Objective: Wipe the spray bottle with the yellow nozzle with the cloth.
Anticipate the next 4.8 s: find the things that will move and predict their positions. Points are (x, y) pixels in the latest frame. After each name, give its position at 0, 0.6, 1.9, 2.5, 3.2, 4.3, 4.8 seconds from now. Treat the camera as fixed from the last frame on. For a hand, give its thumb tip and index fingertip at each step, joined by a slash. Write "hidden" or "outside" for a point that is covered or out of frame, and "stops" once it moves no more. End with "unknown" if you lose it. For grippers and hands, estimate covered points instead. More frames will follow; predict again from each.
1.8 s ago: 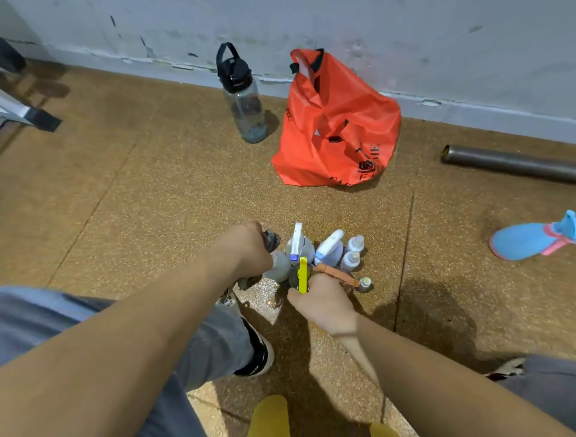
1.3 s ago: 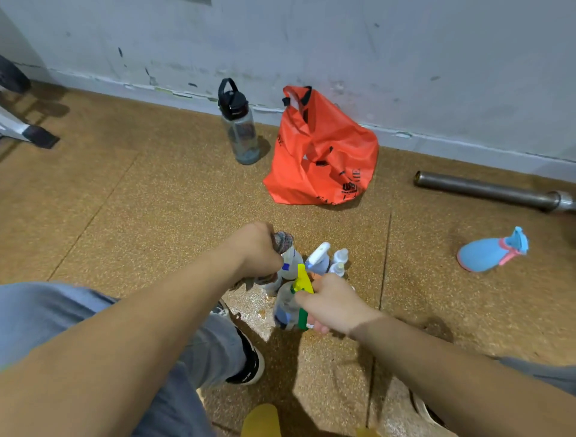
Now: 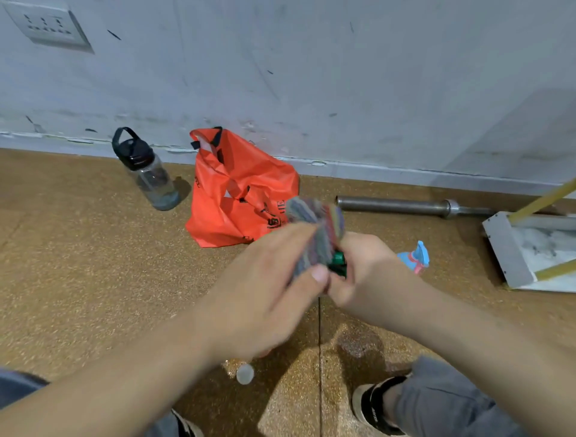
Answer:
clear spray bottle with yellow nozzle: (337, 264) (320, 269) (304, 276) (309, 287) (314, 287) (305, 294) (311, 290)
gray striped cloth: (315, 234) (300, 260) (269, 235) (298, 243) (297, 243) (296, 225) (290, 226)
left hand: (321, 268)/(322, 246) (303, 239)/(300, 266) (257, 208)/(271, 233) (304, 250)/(301, 233) (290, 263)/(290, 258) (303, 241)/(310, 223) (284, 229)/(293, 234)
right hand: (313, 271)/(318, 273) (308, 270)/(324, 279) (309, 244)/(320, 259) (310, 260)/(317, 270) (308, 258)/(316, 269) (313, 235)/(316, 250) (307, 248)/(318, 266)

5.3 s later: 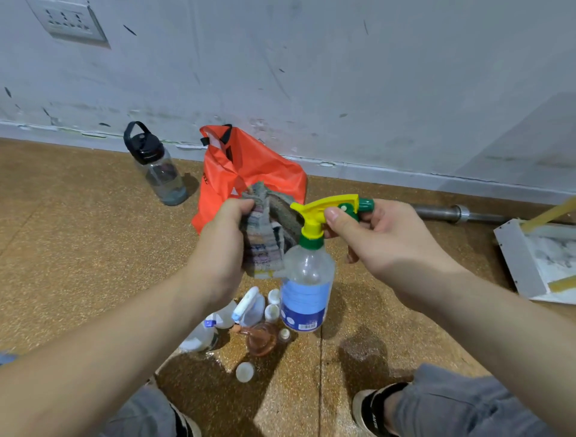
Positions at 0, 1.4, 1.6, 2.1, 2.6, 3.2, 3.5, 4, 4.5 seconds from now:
clear spray bottle with yellow nozzle: (308, 273) (340, 251) (350, 243) (330, 222) (270, 205) (241, 214) (246, 222) (241, 222) (254, 216)
gray striped cloth: (266, 231) (331, 254) (345, 238) (325, 221) (266, 209) (237, 220) (231, 234) (232, 230) (249, 231)
left hand: (252, 201)/(281, 208) (340, 231)/(345, 226) (364, 232)/(360, 222) (341, 213)/(333, 205) (278, 206)/(276, 193) (248, 225)/(240, 198) (221, 212)/(242, 212) (248, 244)/(230, 209) (264, 256)/(233, 197)
right hand: (329, 213)/(323, 222) (369, 185)/(363, 211) (373, 183)/(364, 206) (344, 167)/(338, 191) (281, 148)/(277, 171) (257, 159)/(250, 179) (267, 156)/(262, 182) (263, 155)/(258, 179) (277, 162)/(271, 185)

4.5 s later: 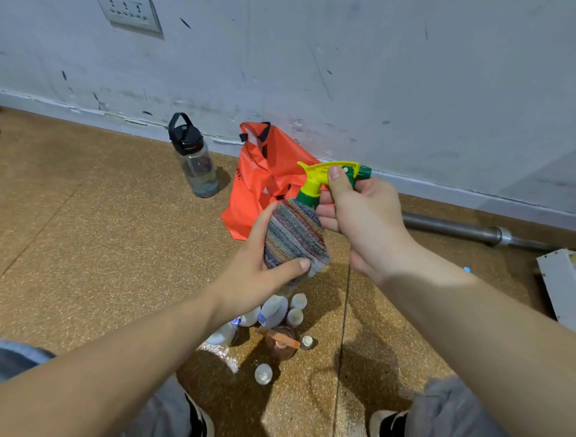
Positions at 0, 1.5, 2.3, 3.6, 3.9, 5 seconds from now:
clear spray bottle with yellow nozzle: (301, 221) (307, 242) (316, 235) (269, 256) (274, 245) (290, 245)
gray striped cloth: (294, 236) (306, 228) (306, 247) (235, 251) (238, 250) (241, 241)
left hand: (308, 264)/(281, 199) (320, 229)/(321, 216) (292, 277)/(283, 245) (246, 242)/(262, 258) (231, 234)/(256, 255) (238, 231)/(242, 243)
right hand: (333, 168)/(322, 191) (327, 186)/(316, 200) (309, 218)/(311, 238) (290, 193)/(299, 219) (308, 183)/(310, 210) (341, 199)/(327, 216)

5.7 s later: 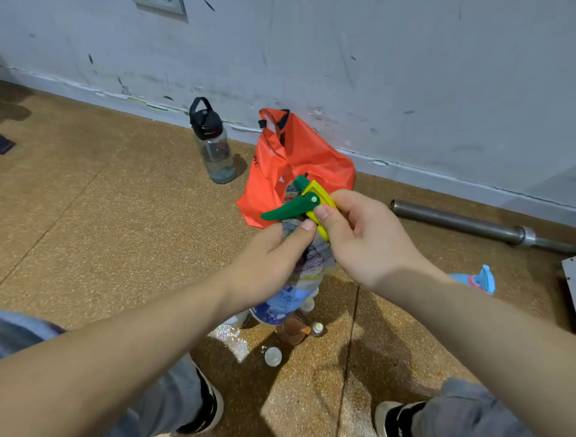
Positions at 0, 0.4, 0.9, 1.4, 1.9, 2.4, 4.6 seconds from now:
clear spray bottle with yellow nozzle: (300, 266) (320, 239) (352, 227) (441, 284) (414, 252) (407, 242) (402, 242)
gray striped cloth: (308, 248) (311, 239) (328, 234) (398, 266) (388, 263) (380, 253) (341, 251)
left hand: (313, 221)/(312, 252) (314, 215)/(323, 243) (329, 226)/(327, 241) (403, 243)/(412, 275) (389, 249)/(377, 274) (375, 228)/(387, 244) (354, 233)/(376, 252)
right hand: (321, 205)/(328, 228) (336, 188)/(336, 207) (371, 181)/(365, 202) (531, 237)/(506, 249) (476, 177)/(459, 202) (468, 176)/(445, 203) (477, 168)/(440, 217)

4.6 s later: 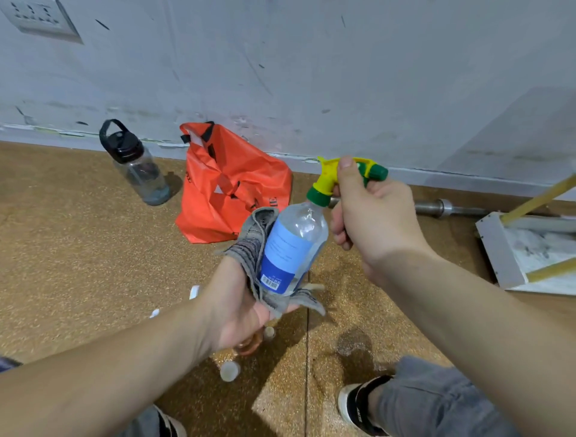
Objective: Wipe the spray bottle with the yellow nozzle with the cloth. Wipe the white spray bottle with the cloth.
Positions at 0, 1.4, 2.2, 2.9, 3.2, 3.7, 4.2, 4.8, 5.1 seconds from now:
clear spray bottle with yellow nozzle: (299, 236) (297, 286) (292, 236) (347, 269) (385, 295) (406, 292) (422, 295) stops
gray striped cloth: (256, 254) (258, 261) (290, 282) (297, 292) (326, 302) (345, 301) (310, 301) (131, 283) (136, 289)
left hand: (264, 234)/(292, 248) (281, 230)/(308, 238) (269, 247)/(297, 254) (309, 257)/(311, 270) (344, 270)/(330, 283) (352, 284)/(348, 278) (321, 282)/(316, 275) (138, 258)/(136, 266) (148, 280)/(141, 291)
right hand: (345, 158)/(328, 207) (289, 197)/(293, 206) (320, 168)/(325, 186) (366, 240)/(381, 261) (408, 283)/(416, 292) (428, 284)/(433, 293) (350, 313)/(350, 317) (216, 301)/(214, 304) (244, 306)/(237, 281)

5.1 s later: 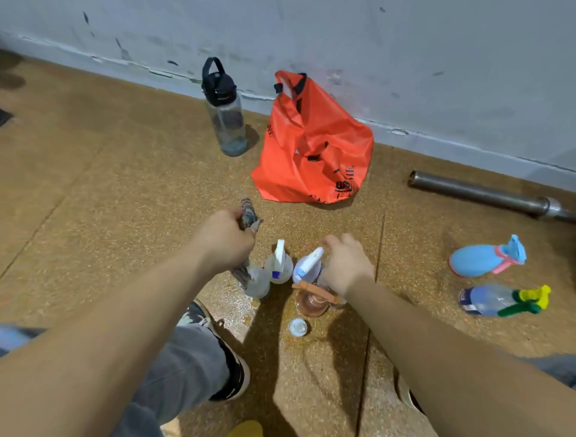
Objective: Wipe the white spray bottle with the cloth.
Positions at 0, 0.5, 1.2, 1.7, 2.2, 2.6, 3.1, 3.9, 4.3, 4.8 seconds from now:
gray striped cloth: (247, 230) (278, 224) (394, 129) (467, 142) (500, 177) (391, 212) (442, 222) (490, 186) (415, 206) (449, 229)
white spray bottle with blue tip: (308, 268) (306, 261) (402, 209) (470, 249) (478, 289) (481, 285) (487, 312) (490, 292) (502, 280) (484, 262)
left hand: (258, 224)/(252, 233) (270, 230)/(271, 231) (378, 77)/(400, 104) (442, 79)/(488, 104) (517, 184)/(458, 191) (417, 162)/(418, 184) (455, 168)/(451, 212) (482, 201)/(479, 201) (375, 177)/(392, 191) (466, 175)/(495, 196)
right hand: (331, 269)/(324, 243) (312, 256)/(315, 246) (421, 192)/(439, 167) (459, 213)/(471, 192) (446, 220)/(447, 196) (438, 213)/(496, 239) (423, 237)/(432, 239) (451, 231)/(487, 244) (444, 227)/(443, 225) (446, 221)/(491, 232)

